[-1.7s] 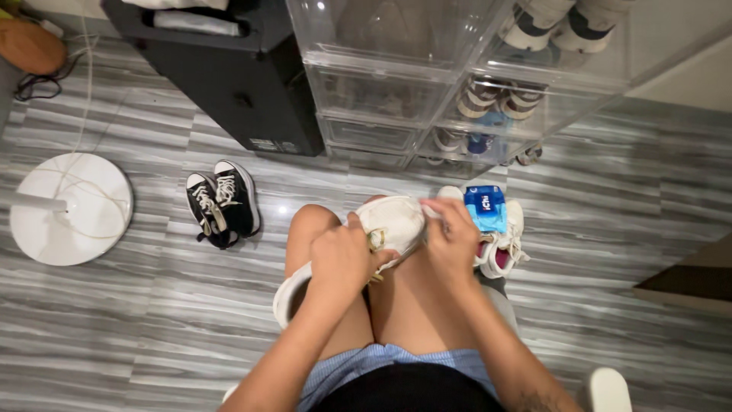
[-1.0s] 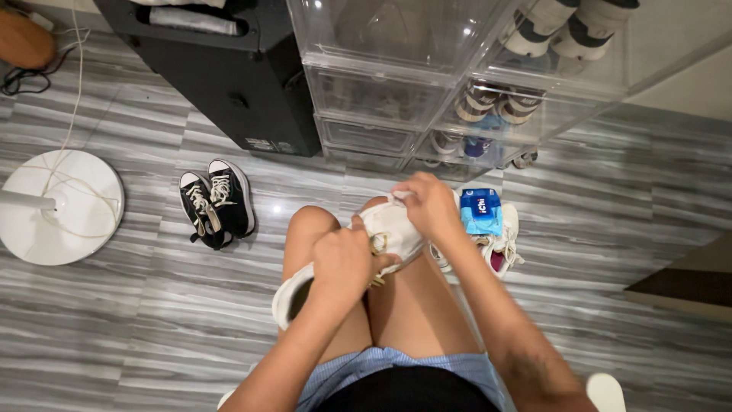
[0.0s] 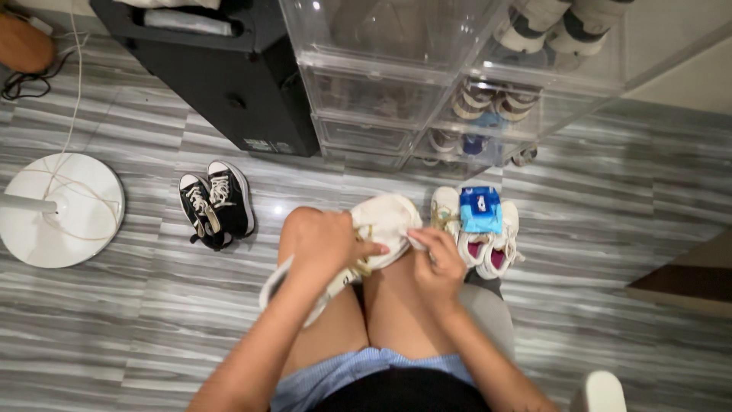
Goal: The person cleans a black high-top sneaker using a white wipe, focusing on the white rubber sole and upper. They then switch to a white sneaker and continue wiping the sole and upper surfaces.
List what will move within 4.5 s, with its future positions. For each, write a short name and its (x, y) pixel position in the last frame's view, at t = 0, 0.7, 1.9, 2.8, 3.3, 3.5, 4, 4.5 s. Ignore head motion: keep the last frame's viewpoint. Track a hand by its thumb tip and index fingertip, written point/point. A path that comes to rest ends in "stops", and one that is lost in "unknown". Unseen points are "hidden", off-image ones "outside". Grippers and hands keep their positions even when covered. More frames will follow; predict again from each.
white sneaker with green stripe and yellow laces: (347, 254) (344, 250) (348, 259) (350, 261) (346, 275) (344, 279) (344, 289) (337, 292)
white wipe: (416, 241) (405, 217) (406, 239) (381, 257) (435, 228) (423, 226) (396, 228) (395, 245)
left hand: (389, 255)/(343, 241) (373, 239)/(341, 236) (382, 230)/(335, 240) (380, 231)/(341, 241) (393, 282)/(351, 226) (390, 284)/(353, 229) (393, 292)/(361, 235) (389, 293)/(362, 240)
right hand: (423, 248)/(415, 233) (411, 223)/(403, 210) (414, 239)/(409, 226) (399, 265)/(387, 249) (436, 234)/(428, 222) (431, 231)/(422, 221) (405, 228)/(391, 222) (409, 246)/(390, 236)

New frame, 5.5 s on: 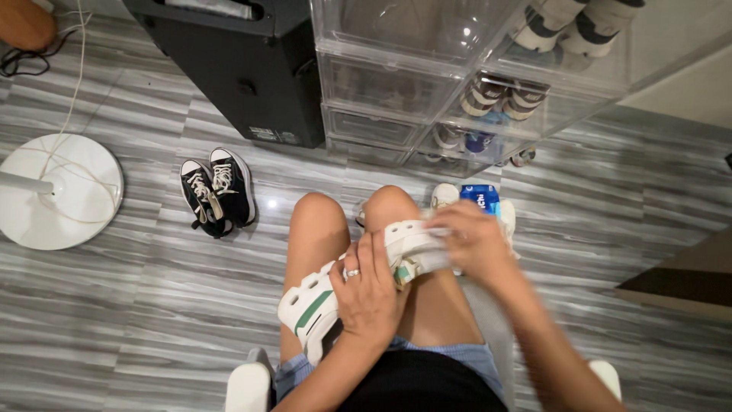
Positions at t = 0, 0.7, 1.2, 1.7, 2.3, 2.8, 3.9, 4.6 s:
white sneaker with green stripe and yellow laces: (361, 275) (354, 285) (358, 283) (360, 249) (357, 246) (351, 226) (349, 213) (341, 214)
white wipe: (435, 231) (387, 227) (397, 240) (472, 231) (431, 250) (398, 242) (381, 216) (367, 216)
left hand: (409, 276)/(376, 232) (404, 272)/(374, 231) (403, 276)/(373, 228) (413, 254)/(370, 205) (373, 283)/(352, 265) (351, 211)/(321, 222) (315, 192)/(320, 204) (310, 192)/(308, 205)
right hand: (441, 237)/(425, 228) (406, 235)/(388, 227) (415, 250)/(401, 239) (466, 233)/(464, 221) (433, 253)/(433, 235) (403, 248)/(397, 235) (383, 227)/(370, 213) (373, 218)/(365, 211)

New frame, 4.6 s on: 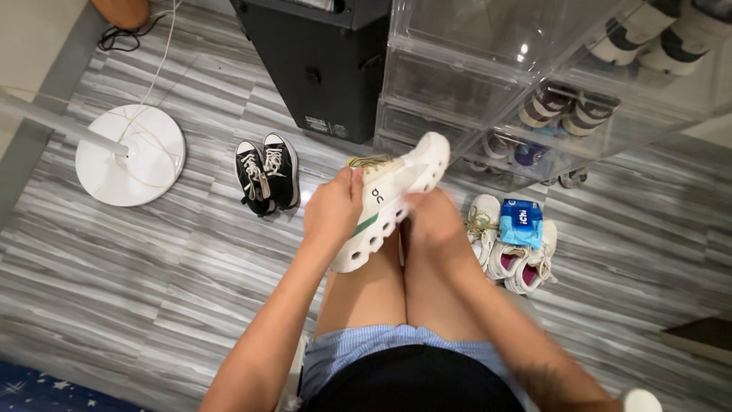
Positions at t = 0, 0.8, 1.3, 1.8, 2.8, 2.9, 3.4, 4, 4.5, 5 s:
white sneaker with green stripe and yellow laces: (384, 197) (391, 200) (383, 194) (383, 196) (400, 195) (392, 191) (401, 174) (396, 176) (396, 178) (395, 183)
white wipe: (409, 203) (424, 171) (392, 215) (369, 241) (429, 218) (420, 216) (425, 203) (425, 191) (425, 193) (424, 205)
left hand: (360, 171)/(354, 184) (370, 171)/(359, 184) (357, 172)/(350, 183) (356, 172)/(350, 184) (380, 223)/(362, 221) (385, 211)/(367, 220) (407, 200)/(401, 215) (406, 195)/(398, 210) (402, 199)/(399, 211) (408, 209)/(401, 218)
right hand: (414, 205)/(408, 197) (437, 181)/(425, 168) (398, 224)/(385, 214) (385, 251)/(369, 241) (432, 218)/(424, 204) (430, 214)/(423, 200) (435, 213)/(430, 201) (438, 196)/(421, 183) (434, 195)/(418, 182) (436, 207)/(423, 195)

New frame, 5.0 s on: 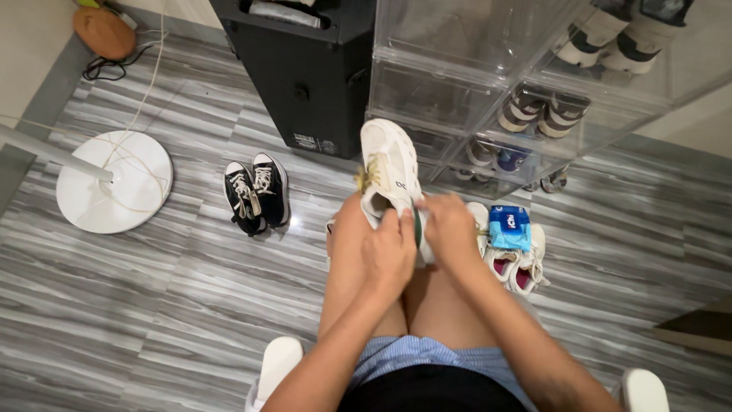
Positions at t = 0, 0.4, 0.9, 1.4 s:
white wipe: (421, 209) (424, 223) (394, 191) (447, 198)
left hand: (406, 213)/(400, 223) (397, 225)/(383, 213) (399, 230)/(385, 211) (395, 228)/(380, 205)
right hand: (433, 211)/(420, 200) (433, 230)/(419, 219) (407, 197)/(389, 186) (455, 205)/(444, 188)

